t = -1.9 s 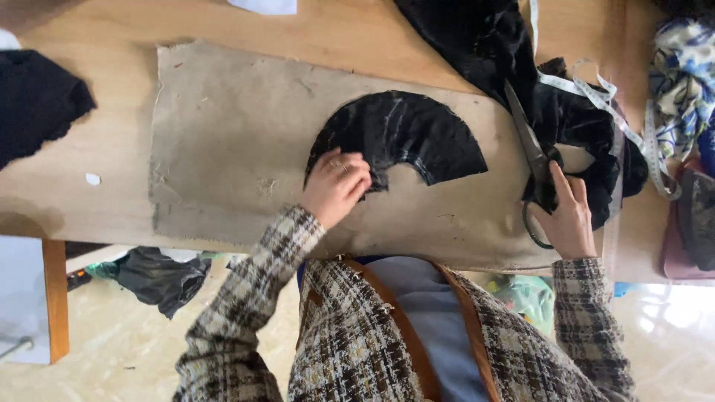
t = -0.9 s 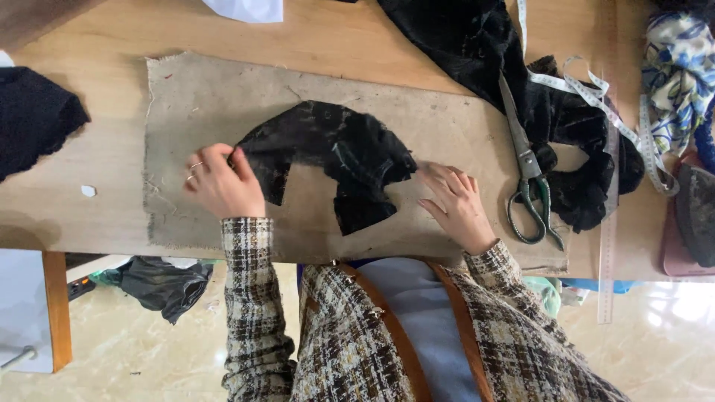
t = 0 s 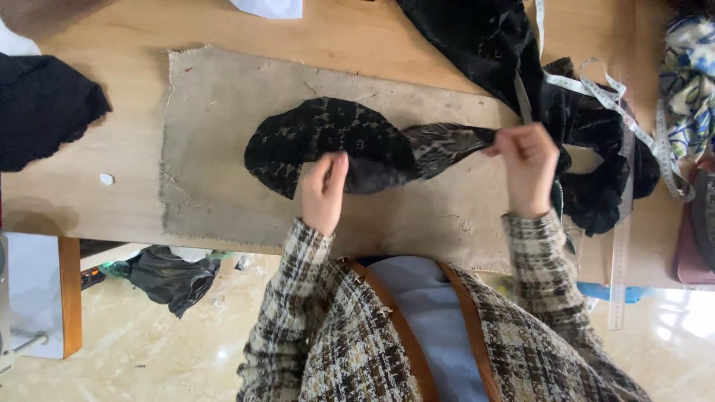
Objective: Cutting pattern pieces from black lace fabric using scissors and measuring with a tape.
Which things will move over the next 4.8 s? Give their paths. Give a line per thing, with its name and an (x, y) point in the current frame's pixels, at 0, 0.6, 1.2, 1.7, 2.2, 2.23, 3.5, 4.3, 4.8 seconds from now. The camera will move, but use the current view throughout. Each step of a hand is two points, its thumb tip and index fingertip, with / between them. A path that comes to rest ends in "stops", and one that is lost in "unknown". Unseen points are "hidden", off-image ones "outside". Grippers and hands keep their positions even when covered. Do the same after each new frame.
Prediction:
curved solid black fabric piece: (411, 159) (425, 128) (434, 132) (447, 185) (446, 186) (446, 186) (441, 189) (444, 173) (438, 181)
left hand: (345, 158)/(348, 162) (363, 179)/(343, 173) (398, 200)/(384, 199) (394, 226)/(394, 204) (402, 203)/(400, 192) (402, 204)/(400, 191) (404, 176)/(393, 170) (390, 205)/(377, 198) (389, 196)/(379, 196)
right hand: (500, 136)/(500, 132) (521, 169)/(526, 155) (399, 208)/(404, 171) (435, 214)/(431, 201) (451, 194)/(469, 163) (449, 195)/(466, 164) (464, 191)/(460, 174) (494, 156)/(493, 140) (478, 165)/(488, 147)

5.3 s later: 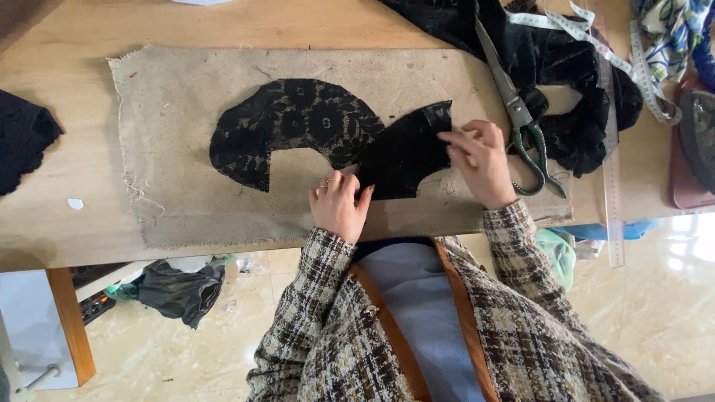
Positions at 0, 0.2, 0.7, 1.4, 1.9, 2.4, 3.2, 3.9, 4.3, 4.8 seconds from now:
left hand: (371, 189)/(354, 189) (376, 192)/(368, 175) (386, 201)/(386, 188) (379, 208)/(378, 184) (417, 195)/(432, 157) (417, 192)/(434, 150) (421, 188)/(433, 144) (436, 197)/(422, 156) stops
right hand: (452, 145)/(445, 130) (444, 139)/(437, 119) (452, 168)/(440, 148) (452, 192)/(454, 168) (424, 217)/(429, 196) (417, 236)/(425, 218) (434, 226)/(439, 207) (637, 56)/(643, 40) (633, 60)/(646, 43) (661, 51)/(660, 32)

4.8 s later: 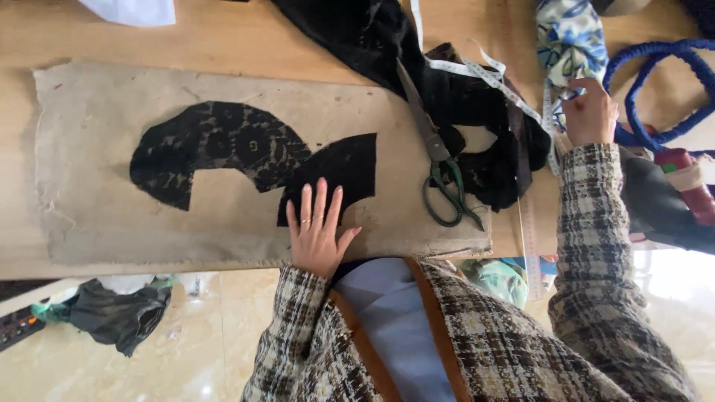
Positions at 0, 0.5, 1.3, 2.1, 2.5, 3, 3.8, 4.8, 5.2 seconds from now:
white measuring tape: (497, 80) (507, 77) (450, 124) (393, 84) (374, 95) (380, 90) (386, 88) stops
left hand: (361, 226)/(340, 188) (344, 242)/(315, 206) (332, 212)/(333, 213) (364, 218)/(369, 216) (334, 226)/(333, 222) (328, 223)/(325, 219) (336, 214)/(335, 214) (347, 212)/(342, 212) (346, 211)/(342, 212)
right hand: (569, 105)/(566, 89) (550, 86)/(548, 72) (358, 199)/(352, 197) (364, 221)/(354, 218) (344, 209)/(342, 208) (341, 207)/(340, 206) (338, 210)/(341, 207) (360, 186)/(360, 180) (358, 191)/(361, 186)

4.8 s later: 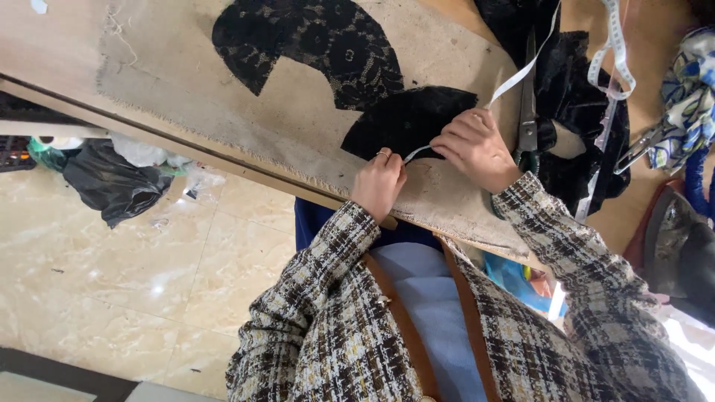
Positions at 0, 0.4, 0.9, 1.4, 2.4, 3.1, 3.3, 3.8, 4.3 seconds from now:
white measuring tape: (538, 54) (531, 53) (530, 50) (531, 54) (530, 56) (530, 58) (529, 58) (529, 57) (525, 78)
left hand: (402, 169)/(397, 168) (400, 169)/(396, 167) (400, 169)/(395, 168) (401, 167)/(395, 168) (398, 168)/(392, 166) (395, 172)/(391, 172) (396, 174)/(391, 174) (407, 158)/(403, 156) (408, 154)/(401, 160)
right hand: (432, 148)/(433, 142) (428, 152)/(432, 148) (427, 159)/(432, 156) (430, 154)/(434, 150) (417, 152)/(418, 149) (414, 151)/(417, 150) (415, 151)/(417, 150) (418, 151)/(418, 151) (449, 154)/(452, 152)

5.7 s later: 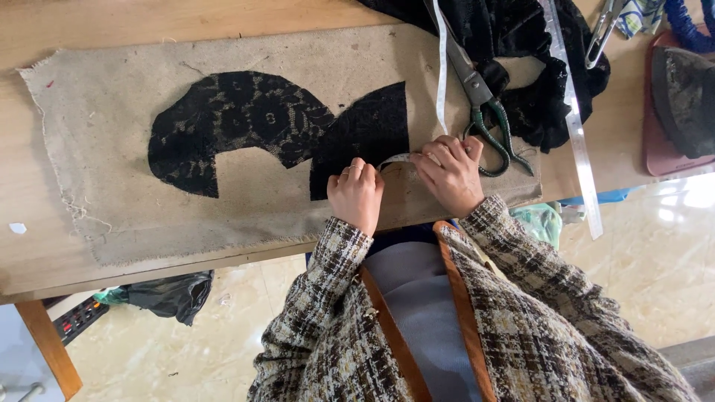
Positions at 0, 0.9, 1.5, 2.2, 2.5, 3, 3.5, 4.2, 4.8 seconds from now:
large green-handled scissors: (477, 89) (477, 89) (477, 89) (477, 89) (477, 89) (477, 88) (487, 139) (412, 266) (405, 246)
white measuring tape: (442, 67) (441, 67) (441, 67) (441, 65) (524, 5) outside hidden hidden hidden
left hand: (374, 173)/(368, 178) (373, 173)/(369, 178) (375, 173)/(369, 179) (382, 173)/(372, 162) (364, 185)/(357, 177) (341, 183)/(336, 176) (344, 186)/(339, 166) (375, 184)/(381, 133) unknown
right hand: (416, 161)/(414, 159) (417, 161)/(415, 159) (417, 161)/(413, 159) (420, 158)/(417, 155) (577, 34)/(590, 33) (491, 152)/(504, 114) (472, 190)/(505, 152) (430, 298)/(403, 263) (410, 280)/(393, 258)

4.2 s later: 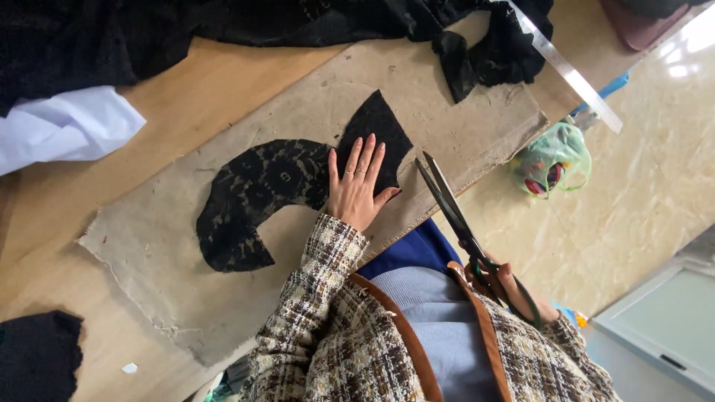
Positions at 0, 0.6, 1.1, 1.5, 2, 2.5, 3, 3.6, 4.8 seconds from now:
large green-handled scissors: (468, 242) (452, 227) (439, 215) (438, 207) (438, 209) (436, 206) (435, 206) (433, 207) (425, 200)
right hand: (499, 263)/(459, 243) (473, 256)/(447, 244) (446, 242)/(438, 213) (436, 233)/(435, 200) (438, 233)/(435, 205) (438, 230)/(432, 202) (437, 233)/(432, 204) (437, 229)/(431, 203) (421, 214)/(416, 205)

